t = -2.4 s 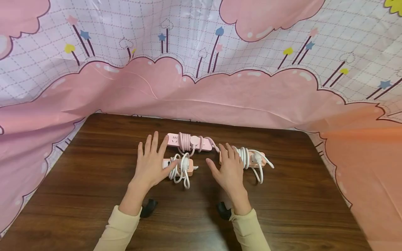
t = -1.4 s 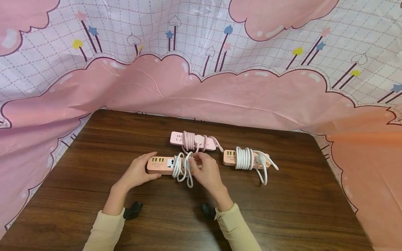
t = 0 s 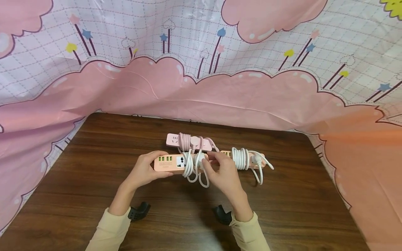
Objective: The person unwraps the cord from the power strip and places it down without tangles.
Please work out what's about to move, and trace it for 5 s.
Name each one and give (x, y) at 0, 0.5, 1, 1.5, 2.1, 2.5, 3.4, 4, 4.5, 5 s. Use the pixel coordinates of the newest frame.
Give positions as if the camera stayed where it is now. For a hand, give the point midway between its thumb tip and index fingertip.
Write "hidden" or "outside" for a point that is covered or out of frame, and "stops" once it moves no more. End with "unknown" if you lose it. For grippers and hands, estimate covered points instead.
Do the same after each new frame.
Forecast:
peach power strip with white cord: (181, 162) (202, 160) (213, 163) (214, 164) (213, 163) (213, 164) (203, 151) (203, 152) (201, 149) (204, 155)
left hand: (174, 164) (194, 163) (204, 164) (205, 165) (205, 165) (204, 166) (195, 155) (193, 156) (192, 154) (194, 158)
right hand: (207, 158) (226, 159) (238, 162) (238, 163) (238, 160) (237, 162) (244, 161) (251, 156) (234, 178) (230, 178)

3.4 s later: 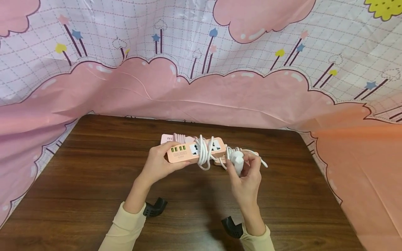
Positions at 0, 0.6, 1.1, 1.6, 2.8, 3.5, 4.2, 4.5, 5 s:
peach power strip with white cord: (197, 151) (197, 152) (195, 149) (198, 155) (194, 152) (189, 157) (180, 137) (183, 138) (190, 142)
left hand: (189, 155) (187, 156) (186, 154) (188, 158) (183, 155) (178, 158) (169, 142) (172, 143) (178, 146)
right hand: (238, 160) (245, 155) (228, 177) (225, 177) (227, 175) (270, 161) (265, 222) (256, 218) (249, 188)

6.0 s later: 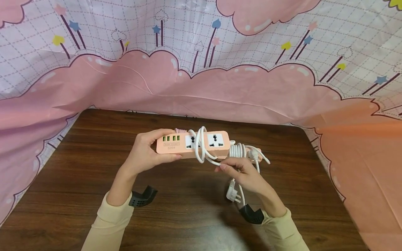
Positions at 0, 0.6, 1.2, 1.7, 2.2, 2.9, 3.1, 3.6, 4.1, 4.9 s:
peach power strip with white cord: (193, 143) (193, 147) (183, 134) (185, 135) (191, 140) (185, 138) (181, 137) (157, 150) (105, 155) (100, 167)
left hand: (181, 146) (181, 148) (172, 139) (173, 140) (179, 144) (173, 143) (168, 141) (146, 151) (97, 158) (94, 171)
right hand: (222, 168) (240, 142) (235, 186) (228, 182) (213, 165) (247, 166) (239, 172) (279, 145) (281, 190) (265, 201)

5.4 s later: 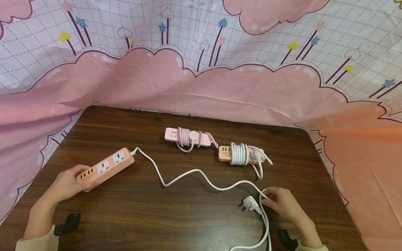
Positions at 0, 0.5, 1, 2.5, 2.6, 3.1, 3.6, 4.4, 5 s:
peach power strip with white cord: (105, 169) (111, 167) (121, 159) (116, 159) stops
pink power strip with pink cord: (188, 137) (188, 137) (188, 137) (189, 136) (189, 137) (189, 129) (196, 125) (203, 130) (206, 133)
left hand: (100, 175) (106, 174) (118, 162) (180, 136) (180, 137) (182, 131) (187, 127) (195, 131) (197, 133)
right hand: (262, 198) (262, 179) (252, 169) (202, 137) (202, 137) (209, 130) (211, 118) (214, 126) (216, 132)

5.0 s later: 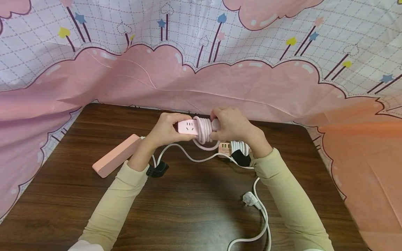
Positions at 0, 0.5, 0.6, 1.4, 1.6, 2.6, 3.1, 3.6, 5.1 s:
pink power strip with pink cord: (206, 129) (205, 129) (204, 127) (202, 124) (203, 127) (197, 118) (196, 122) (199, 131) (196, 116)
left hand: (197, 130) (196, 130) (194, 128) (188, 125) (187, 128) (184, 121) (181, 124) (184, 130) (180, 118)
right hand: (216, 128) (216, 129) (215, 128) (226, 136) (241, 123) (243, 144) (252, 123) (300, 90) (249, 194)

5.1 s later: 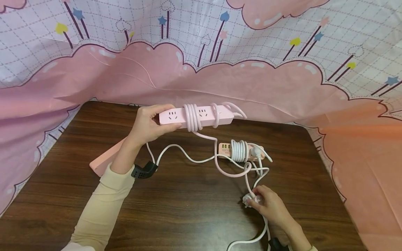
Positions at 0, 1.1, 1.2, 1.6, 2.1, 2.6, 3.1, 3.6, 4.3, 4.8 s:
pink power strip with pink cord: (197, 116) (202, 123) (201, 125) (201, 131) (194, 124) (194, 125) (198, 136) (189, 119) (189, 134) (183, 124)
left hand: (181, 118) (186, 124) (184, 125) (183, 130) (178, 125) (176, 125) (182, 133) (174, 122) (174, 130) (168, 125)
right hand: (250, 197) (206, 151) (211, 146) (235, 137) (254, 139) (237, 156) (261, 124) (260, 178) (305, 139) (350, 159)

